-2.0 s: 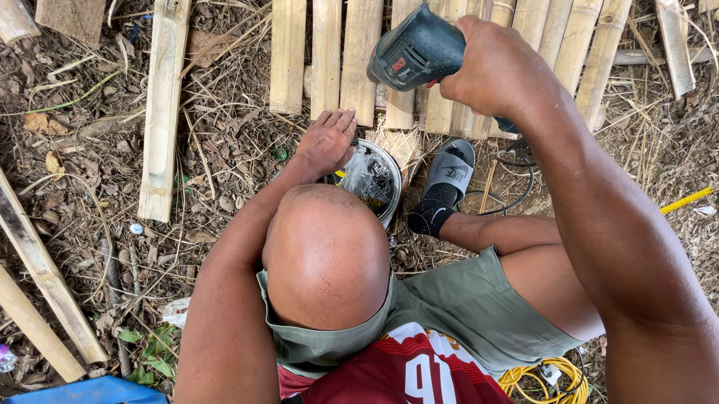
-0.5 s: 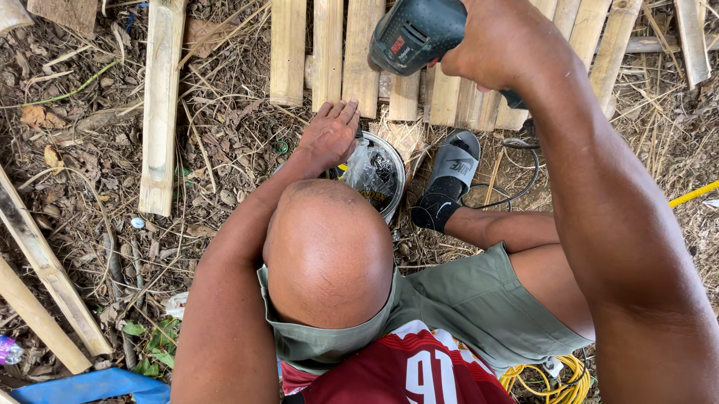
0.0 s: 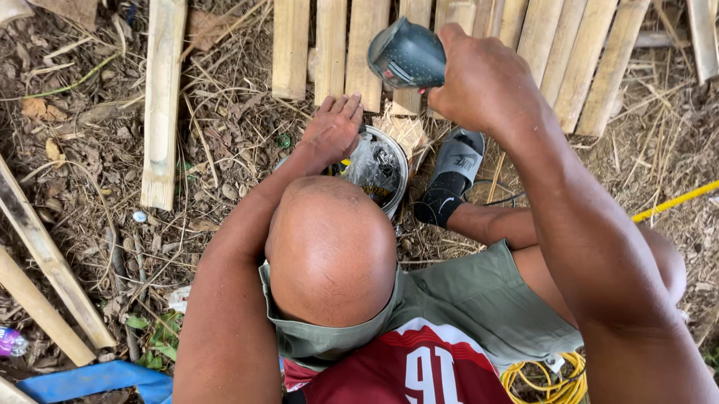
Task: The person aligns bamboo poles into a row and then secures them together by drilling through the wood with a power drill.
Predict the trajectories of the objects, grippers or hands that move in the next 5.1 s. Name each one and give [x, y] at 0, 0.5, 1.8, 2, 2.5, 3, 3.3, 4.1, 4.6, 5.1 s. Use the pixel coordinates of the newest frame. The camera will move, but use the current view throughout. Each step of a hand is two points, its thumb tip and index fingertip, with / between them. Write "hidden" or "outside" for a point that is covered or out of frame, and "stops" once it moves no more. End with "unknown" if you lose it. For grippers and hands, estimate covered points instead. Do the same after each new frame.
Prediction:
dark green Bosch power drill: [407, 56] [451, 54] [500, 51] [494, 53] [500, 53] [496, 65] [500, 63] [504, 71] stops
tan bamboo slat: [407, 95] [407, 95] [412, 48] [410, 50] [401, 50] [403, 54] [404, 57] [401, 58] stops
left hand: [356, 136]/[357, 105] [359, 135]/[372, 110] [405, 116]/[411, 119] [404, 117]/[409, 119] [391, 120]/[397, 121] [393, 118]/[402, 124] stops
right hand: [442, 101]/[451, 52] [498, 97]/[486, 44] [526, 90]/[532, 48] [522, 90]/[525, 44] [528, 94]/[532, 53] [525, 106]/[528, 63] [530, 104]/[529, 58] [530, 112]/[526, 79] [527, 108]/[528, 78] [535, 109]/[532, 82]

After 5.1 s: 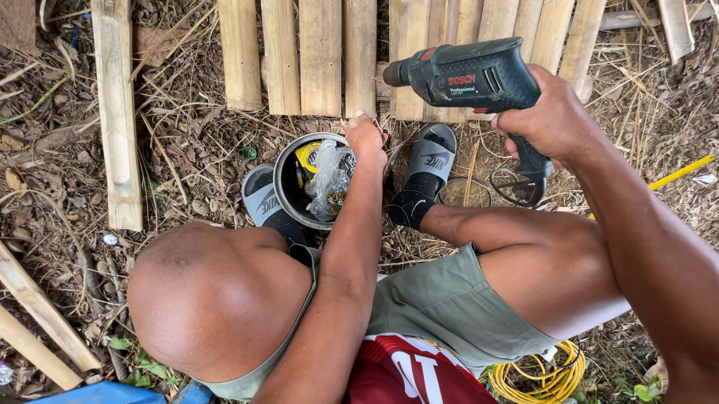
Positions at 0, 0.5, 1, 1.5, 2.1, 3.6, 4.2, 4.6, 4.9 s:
dark green Bosch power drill: [467, 76] [456, 79] [444, 84] [443, 87] [440, 83] [433, 82] [428, 86] [430, 80] [430, 75]
tan bamboo slat: [361, 58] [361, 59] [361, 46] [363, 39] [364, 52] [362, 73] [363, 73] [363, 73] [364, 64]
right hand: [497, 122]/[495, 90] [493, 126]/[490, 84] [482, 126]/[482, 75] [479, 133]/[482, 71] [476, 130]/[475, 69] [467, 127]/[475, 61] [464, 130]/[470, 64] [466, 126]/[471, 64] [462, 122]/[460, 59]

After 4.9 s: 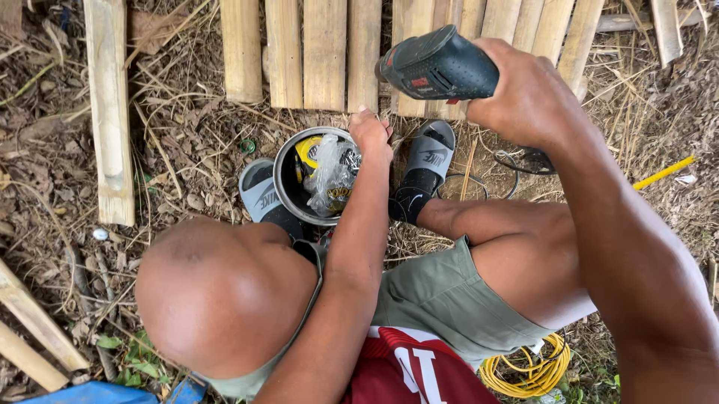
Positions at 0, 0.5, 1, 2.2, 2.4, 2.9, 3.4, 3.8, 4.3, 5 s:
dark green Bosch power drill: [440, 67] [493, 50] [485, 64] [474, 71] [473, 70] [488, 73] [485, 72] [481, 73] [481, 73] [475, 73]
narrow brownish bamboo slat: [398, 29] [385, 33] [388, 37] [386, 46] [385, 43] [398, 48] [416, 64] [419, 72] [413, 77] [410, 80]
left hand: [365, 110]/[373, 115] [388, 117]/[401, 121] [387, 114]/[388, 116] stops
right hand: [472, 115]/[470, 52] [527, 109]/[537, 35] [521, 118]/[522, 55] [508, 121]/[508, 61] [509, 120]/[508, 55] [518, 122]/[524, 71] [510, 120]/[524, 88] [509, 119]/[519, 78] [510, 117]/[517, 76] [506, 121]/[510, 63]

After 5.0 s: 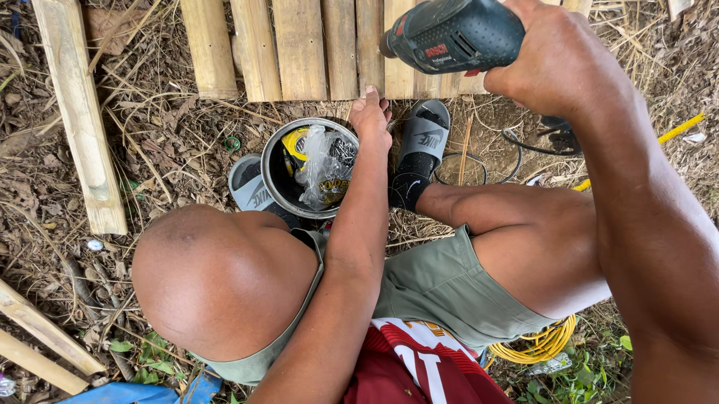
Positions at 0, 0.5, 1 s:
narrow brownish bamboo slat: [370, 48] [371, 40] [372, 28]

